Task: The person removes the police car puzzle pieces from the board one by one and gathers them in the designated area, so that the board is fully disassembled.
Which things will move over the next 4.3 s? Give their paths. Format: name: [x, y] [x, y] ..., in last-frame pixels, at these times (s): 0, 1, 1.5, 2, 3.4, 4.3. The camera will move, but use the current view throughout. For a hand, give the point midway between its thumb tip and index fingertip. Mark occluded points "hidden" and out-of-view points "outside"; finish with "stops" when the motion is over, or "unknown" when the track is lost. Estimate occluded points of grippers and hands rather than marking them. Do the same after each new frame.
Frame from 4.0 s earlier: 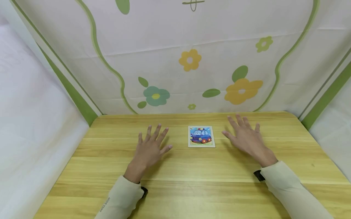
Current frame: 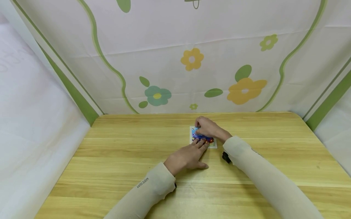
light blue corner puzzle piece: [195, 130] [195, 130] [195, 130] [195, 129] [206, 125] [223, 123]
right hand: [196, 131] [195, 131] [195, 130] [196, 128] [208, 122] [225, 121]

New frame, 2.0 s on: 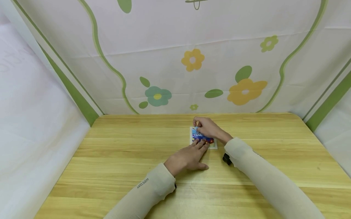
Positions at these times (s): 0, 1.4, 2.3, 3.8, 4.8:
light blue corner puzzle piece: [196, 130] [206, 126] [223, 124] stops
right hand: [196, 129] [208, 123] [225, 122] stops

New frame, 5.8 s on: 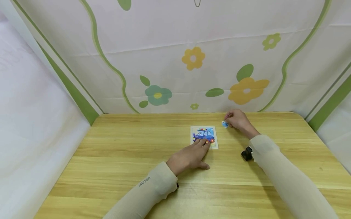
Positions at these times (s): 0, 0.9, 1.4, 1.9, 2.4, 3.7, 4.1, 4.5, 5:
right hand: [226, 121] [202, 130] stops

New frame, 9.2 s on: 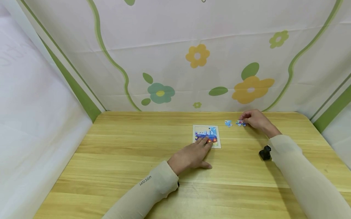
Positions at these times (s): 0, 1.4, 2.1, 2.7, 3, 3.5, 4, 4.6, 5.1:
right hand: [243, 121] [238, 121] [215, 128] [212, 131] [212, 132] [213, 132] [213, 132] [213, 130] [211, 127]

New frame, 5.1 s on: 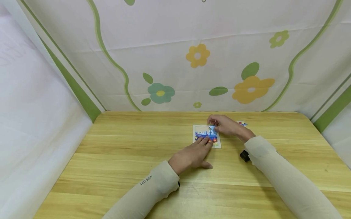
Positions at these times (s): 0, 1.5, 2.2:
blue and white corner puzzle piece: [212, 128] [234, 122] hidden
right hand: [212, 127] [234, 120] unknown

